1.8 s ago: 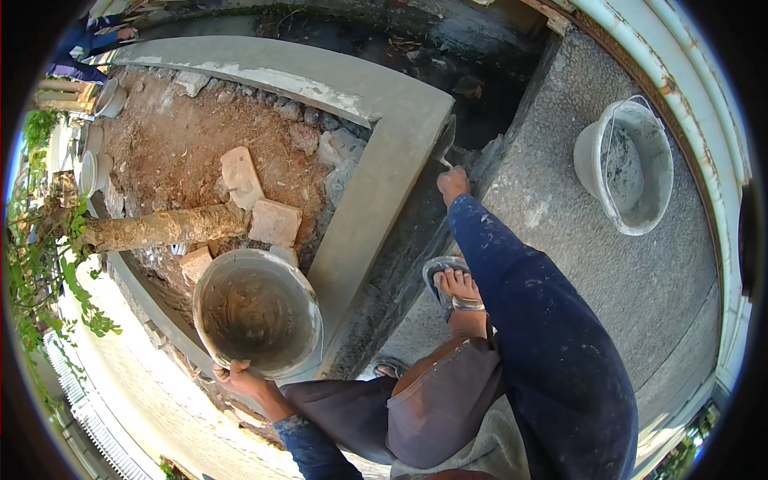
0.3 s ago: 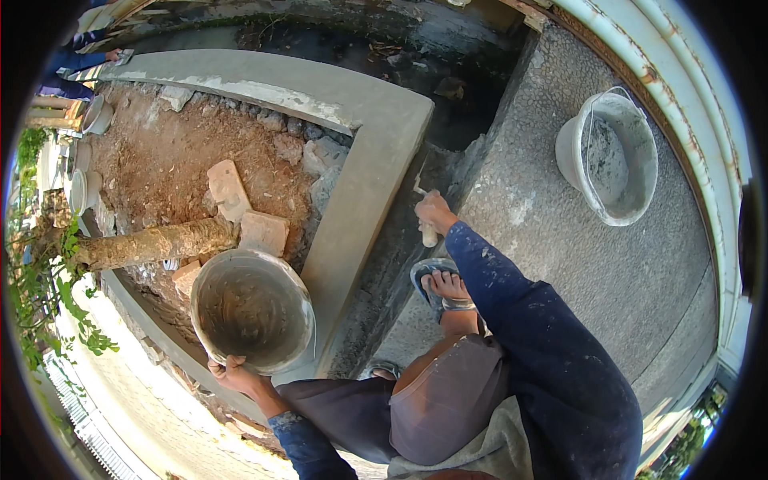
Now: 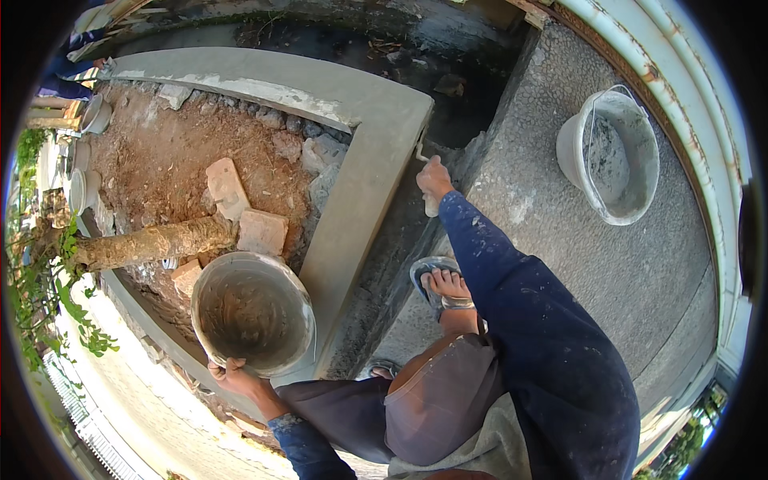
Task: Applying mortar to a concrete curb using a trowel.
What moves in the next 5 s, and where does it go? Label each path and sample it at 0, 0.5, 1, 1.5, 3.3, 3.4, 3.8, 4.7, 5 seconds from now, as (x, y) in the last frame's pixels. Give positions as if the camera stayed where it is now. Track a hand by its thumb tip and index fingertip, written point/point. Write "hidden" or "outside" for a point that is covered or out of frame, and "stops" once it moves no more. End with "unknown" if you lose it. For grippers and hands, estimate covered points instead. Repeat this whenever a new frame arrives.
steel trowel with wooden handle: (422, 146) (413, 163) (401, 191) (427, 169) (437, 165) (419, 161) (431, 158) stops
right hand: (420, 179)/(426, 176) (425, 189)/(425, 190) (430, 199)/(432, 202) (434, 192)/(433, 190) (441, 194)/(443, 195) (427, 189)/(430, 189) (438, 189)/(440, 188) (438, 188)/(442, 189) (439, 180)/(441, 178)

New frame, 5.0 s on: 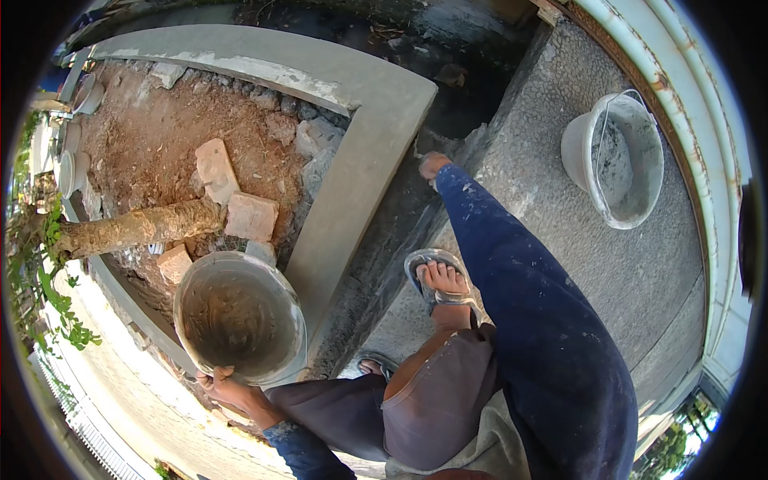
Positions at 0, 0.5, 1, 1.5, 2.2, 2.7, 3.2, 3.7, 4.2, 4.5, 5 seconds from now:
steel trowel with wooden handle: (416, 150) (414, 152) (383, 188) (397, 186) (494, 309) (495, 252) (530, 181) (611, 255) (601, 264) (584, 243) (584, 237)
grey bucket with dark wet mortar: (240, 317) (240, 317) (232, 317) (230, 310) (281, 435) (433, 307) (487, 226) (484, 230) (475, 217) (471, 197) (478, 203)
pale cement-crusted bucket: (614, 158) (614, 158) (614, 158) (614, 158) (614, 158) (614, 158) (614, 158) (614, 158) (605, 230) (587, 333) (569, 330)
left hand: (225, 372)/(209, 370) (228, 365)/(210, 363) (223, 364)/(205, 366) (221, 361)/(205, 359) (257, 477)/(236, 458) (404, 426)/(362, 407) (462, 367)/(410, 326) (384, 385)/(338, 344) (352, 337)/(323, 280) (365, 281)/(340, 221) (391, 290)/(368, 222)
right hand: (421, 173)/(424, 171) (419, 169)/(421, 170) (401, 195)/(402, 198) (416, 194)/(423, 199) (578, 337)/(571, 299) (549, 272)/(540, 249) (594, 224)/(579, 184) (616, 117)/(602, 79) (640, 214)/(620, 203) (610, 300)/(605, 301) (598, 278)/(594, 269)

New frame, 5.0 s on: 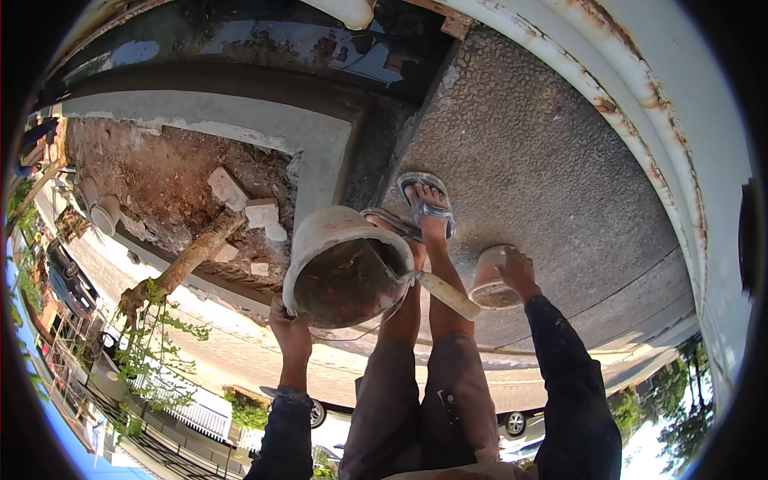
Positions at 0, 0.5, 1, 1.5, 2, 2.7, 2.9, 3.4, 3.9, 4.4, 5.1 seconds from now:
steel trowel with wooden handle: (418, 278) (359, 279) (286, 196) (265, 193) (283, 231) (367, 75) (374, 83) (360, 82) (357, 93) (349, 99) (359, 87)
grey bucket with dark wet mortar: (347, 270) (322, 271) (259, 242) (254, 240) (253, 232) (254, 257) (254, 269) stops
pale cement-crusted bucket: (498, 278) (520, 286) (520, 286) hidden hidden hidden hidden hidden hidden hidden hidden
left hand: (306, 316)/(298, 301) (301, 320)/(288, 303) (259, 286)/(249, 284) (249, 273)/(245, 282) (250, 270)/(245, 279) (247, 300)/(238, 299) (248, 308)/(245, 310) (251, 311)/(249, 315) (252, 311)/(246, 311) stops
right hand: (498, 263)/(502, 252) (407, 300)/(407, 269) (336, 177)/(318, 173) (273, 161)/(268, 159) (310, 193)/(300, 192) (406, 64)/(401, 58) (402, 74)/(404, 72) (391, 81)/(391, 77) (391, 86)/(391, 81) stops

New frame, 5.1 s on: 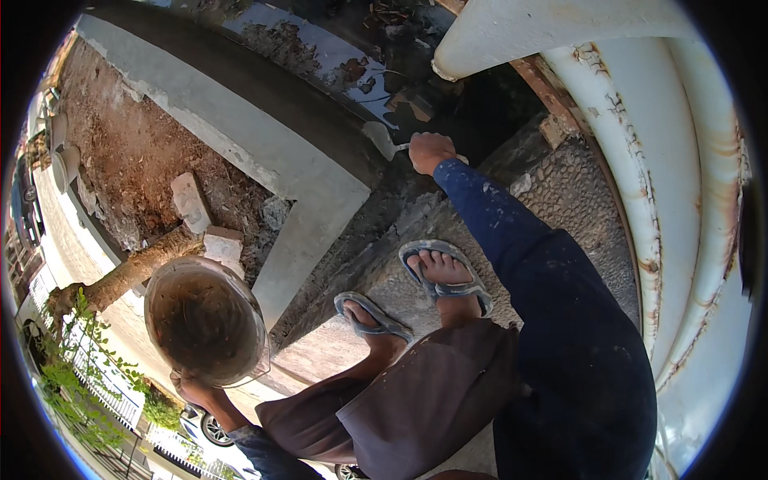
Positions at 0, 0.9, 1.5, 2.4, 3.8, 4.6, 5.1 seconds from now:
steel trowel with wooden handle: (383, 140) (376, 139) (375, 140) (399, 157) (365, 162) (396, 158) (422, 145)
grey bucket with dark wet mortar: (206, 322) (210, 320) (211, 318) (205, 323) (207, 314) (205, 311) (211, 288)
left hand: (190, 368)/(188, 365) (198, 369)/(191, 373) (198, 366)/(192, 368) (193, 373)/(185, 374) (191, 364)/(181, 368) (187, 359)/(177, 352) (184, 356)/(178, 352)
right hand: (414, 152)/(417, 150) (412, 146)/(414, 140) (422, 150)/(422, 143) (440, 180)/(444, 171) (409, 172)/(410, 173) (424, 162)/(424, 164) (424, 160)/(424, 157)

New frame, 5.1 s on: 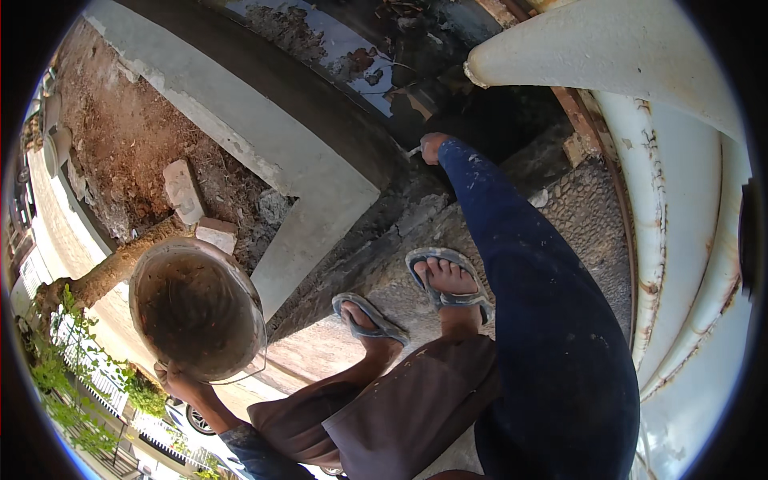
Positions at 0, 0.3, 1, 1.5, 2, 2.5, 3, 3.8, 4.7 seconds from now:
steel trowel with wooden handle: (406, 151) (350, 149) (375, 155) (371, 154) (371, 150) (372, 157) (356, 175) (264, 315) (334, 193)
grey bucket with dark wet mortar: (197, 310) (192, 333) (192, 327) (187, 326) (185, 325) (185, 332) (197, 332) (225, 286) (192, 310)
left hand: (176, 383)/(170, 379) (175, 381)/(169, 377) (174, 380)/(167, 376) (170, 378)/(161, 375) (168, 380)/(159, 377) (174, 387)/(164, 388) (182, 385)/(172, 388) (194, 345)/(175, 329) (166, 348)/(167, 361)
right hand: (407, 166)/(408, 163) (397, 165)/(391, 157) (395, 158)/(394, 152) (393, 156)/(391, 148) (392, 153)/(391, 149) (399, 161)/(398, 157) (395, 173)/(392, 166) (304, 280)/(301, 272) (403, 244)/(402, 217)

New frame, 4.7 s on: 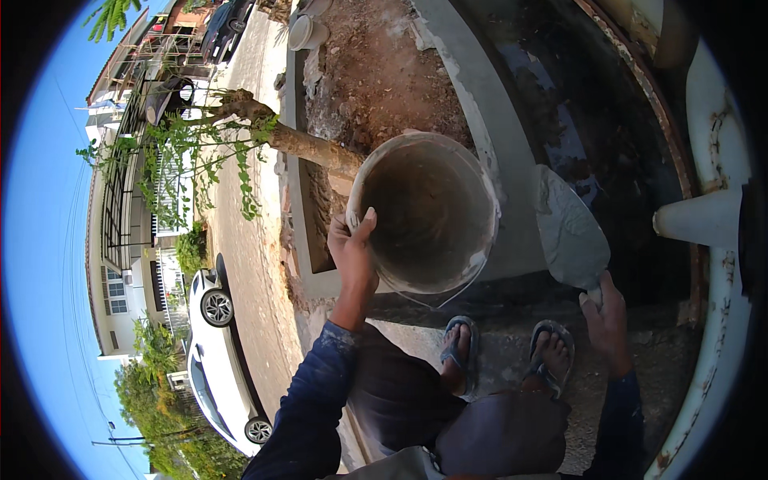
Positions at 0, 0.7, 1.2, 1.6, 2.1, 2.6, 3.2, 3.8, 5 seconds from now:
steel trowel with wooden handle: (572, 234) (576, 282) (576, 264) (569, 245) (566, 236) (559, 235) (574, 267) (561, 259) (548, 283)
grey bucket with dark wet mortar: (422, 214) (398, 220) (399, 222) (400, 221) (400, 221) (399, 222) (399, 220) (399, 220) (388, 226)
left hand: (371, 213)/(361, 219) (347, 227)/(345, 217) (347, 227)/(343, 219) (347, 229)/(341, 223) (345, 232)/(339, 226) (346, 234)/(339, 228) (347, 235)/(341, 222) (344, 235)/(337, 222) (337, 243)/(326, 230)
right hand: (584, 294)/(593, 279) (594, 328)/(602, 316) (598, 301)/(602, 295) (592, 287)/(596, 282) (590, 278)/(594, 277) (582, 277)/(587, 274) (592, 293)/(597, 290) (578, 283)/(583, 277) (541, 285)/(542, 287)

